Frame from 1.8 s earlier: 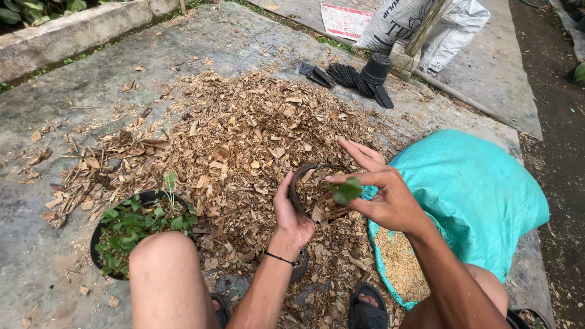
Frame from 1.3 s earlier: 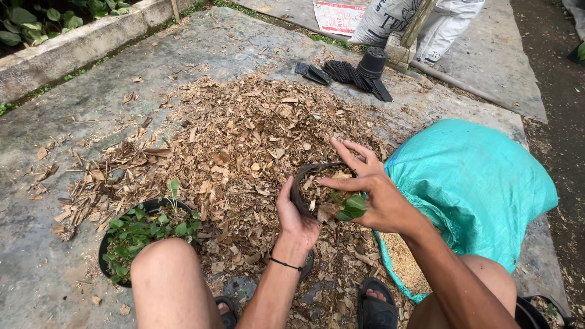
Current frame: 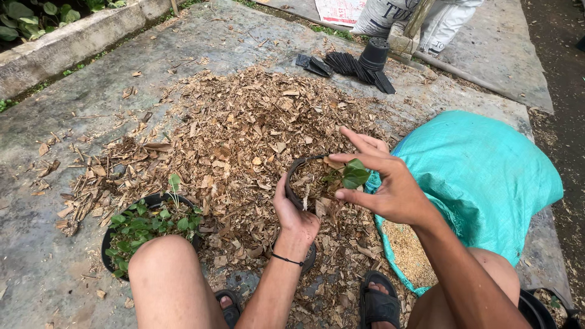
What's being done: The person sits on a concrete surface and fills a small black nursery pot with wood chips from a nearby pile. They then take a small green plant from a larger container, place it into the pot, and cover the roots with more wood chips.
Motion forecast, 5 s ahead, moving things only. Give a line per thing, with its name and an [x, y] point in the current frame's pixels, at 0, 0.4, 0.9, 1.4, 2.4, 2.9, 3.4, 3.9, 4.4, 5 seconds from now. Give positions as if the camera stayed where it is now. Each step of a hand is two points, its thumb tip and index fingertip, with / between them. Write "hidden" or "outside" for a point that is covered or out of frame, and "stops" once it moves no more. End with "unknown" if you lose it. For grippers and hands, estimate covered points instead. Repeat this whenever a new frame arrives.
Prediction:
small black nursery pot with green seedling: [315, 184] [306, 176] [305, 179] [290, 174] [300, 179] [301, 179] [301, 180] [305, 183] [305, 184] [298, 183]
left hand: [282, 176]/[304, 171] [272, 177]/[292, 169] [268, 176]/[286, 167] [256, 173]/[273, 163] [265, 178]/[285, 167] [269, 181]/[290, 173] [269, 176]/[290, 163] [274, 173]/[296, 161] [272, 172]/[297, 160] [265, 171]/[289, 159]
right hand: [340, 199]/[332, 163] [332, 210]/[335, 178] [329, 212]/[322, 200] [345, 191]/[344, 171] [299, 230]/[298, 189] [299, 227]/[298, 183] [327, 202]/[328, 161] [321, 215]/[314, 169] [329, 215]/[321, 169] [335, 207]/[330, 196]

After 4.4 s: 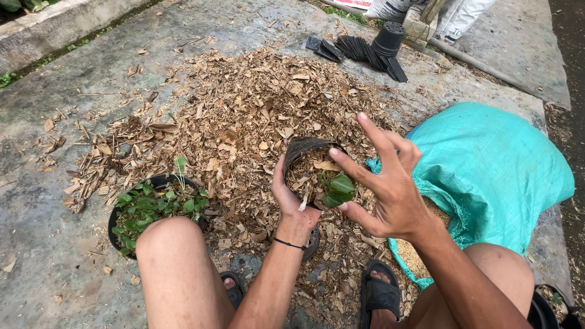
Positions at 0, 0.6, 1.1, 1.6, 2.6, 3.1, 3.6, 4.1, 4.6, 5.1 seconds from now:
small black nursery pot with green seedling: [314, 171] [307, 170] [303, 170] [244, 172] [248, 192] [250, 189] [246, 194] [245, 198] [256, 196] [258, 198]
left hand: [281, 157]/[306, 146] [274, 156]/[298, 145] [265, 155]/[291, 143] [207, 170]/[230, 153] [213, 182]/[230, 168] [217, 179]/[237, 166] [212, 182]/[230, 170] [210, 187]/[227, 174] [223, 185]/[241, 175] [224, 185]/[242, 174]
right hand: [340, 204]/[334, 156] [345, 196]/[341, 185] [359, 183]/[355, 163] [340, 188]/[337, 181] [300, 208]/[303, 193] [307, 207]/[310, 192] [301, 209]/[302, 195] [333, 188]/[331, 179] [320, 194]/[313, 189] [317, 197]/[319, 192]

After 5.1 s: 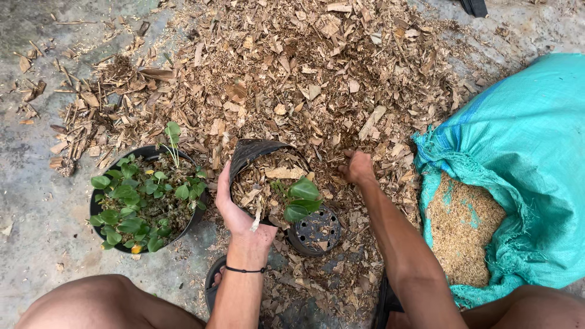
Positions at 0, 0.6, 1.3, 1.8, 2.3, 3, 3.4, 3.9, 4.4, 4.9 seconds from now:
small black nursery pot with green seedling: [270, 183] [311, 166] [330, 163] [367, 185] [370, 190] [362, 180] [357, 175] [351, 168] [354, 171] [343, 159]
handful of wood chips: hidden [384, 130] [446, 104] [438, 146] [434, 162] [417, 153] [414, 155] hidden hidden hidden
left hand: [227, 165]/[251, 149] [271, 154]/[298, 145] [294, 145]/[316, 139] [334, 165]/[364, 162] [341, 168]/[374, 169] [329, 161]/[358, 158] [324, 158]/[351, 157] [315, 153]/[342, 150] [321, 151]/[349, 149] [304, 146]/[332, 143]
right hand: [343, 163]/[345, 157] [376, 141]/[380, 128] [441, 121]/[435, 100] [433, 168]/[410, 136] [421, 181]/[399, 151] [423, 161]/[401, 136] [430, 158]/[404, 136] [431, 175]/[398, 152] [444, 163]/[389, 156] [439, 174]/[390, 160]

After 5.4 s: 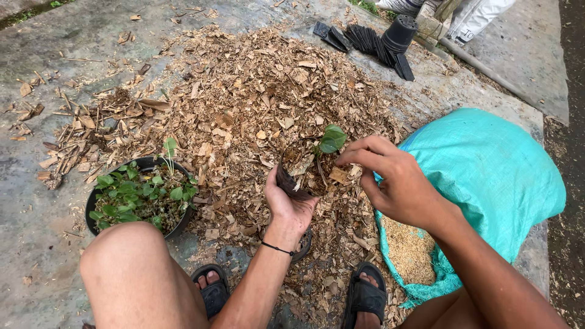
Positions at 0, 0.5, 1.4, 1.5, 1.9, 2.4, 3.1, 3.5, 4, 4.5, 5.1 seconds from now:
small black nursery pot with green seedling: [307, 170] [302, 169] [296, 167] [296, 166] [306, 171] [300, 169] [302, 169] [301, 170] [302, 170] [299, 169] [294, 170]
left hand: [276, 165]/[299, 157] [264, 171]/[282, 158] [259, 169]/[279, 154] [260, 166]/[280, 153] [272, 164]/[294, 159] [266, 165]/[289, 157] [271, 162]/[292, 158] [269, 166]/[288, 160] [268, 165]/[289, 158] [264, 165]/[285, 155] [260, 166]/[281, 155]
right hand: [366, 176]/[340, 162] [334, 216]/[313, 151] [334, 210]/[326, 174] [340, 197]/[338, 164] [356, 189]/[326, 146] [348, 195]/[328, 176] [340, 186]/[335, 172] [340, 193]/[335, 174] [339, 210]/[310, 186] [338, 206]/[317, 186] [337, 194]/[336, 172]

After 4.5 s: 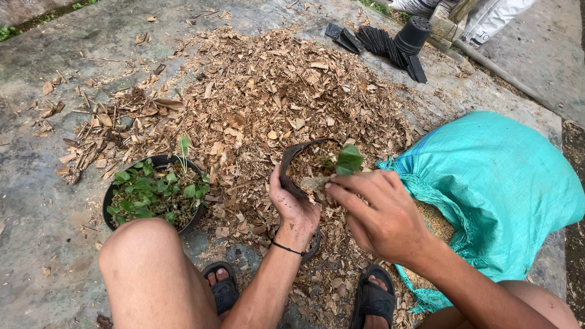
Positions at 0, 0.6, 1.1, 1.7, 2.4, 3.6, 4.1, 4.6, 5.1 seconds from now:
right hand: [351, 208]/[330, 187] [351, 195]/[350, 173] [346, 202]/[343, 192] [377, 170]/[377, 159] [331, 209]/[326, 179] [353, 194]/[337, 179] [364, 191]/[344, 175] [356, 202]/[336, 180] [319, 238]/[314, 171]

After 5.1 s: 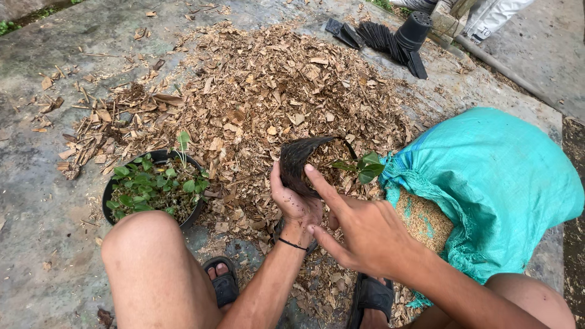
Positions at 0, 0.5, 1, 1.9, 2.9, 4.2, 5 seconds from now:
small black nursery pot with green seedling: [313, 167] [310, 165] [308, 166] [232, 168] [235, 190] [305, 165] [321, 176]
left hand: [275, 164]/[295, 154] [270, 161]/[291, 147] [268, 161]/[292, 147] [192, 179]/[222, 158] [198, 204]/[229, 180] [268, 158]/[286, 147] [288, 162]/[306, 154]
right hand: [318, 232]/[313, 165] [328, 224]/[319, 180] [332, 217]/[327, 174] [348, 188]/[342, 185] [322, 191]/[322, 189] [355, 157]/[350, 151] [358, 156]/[348, 143]

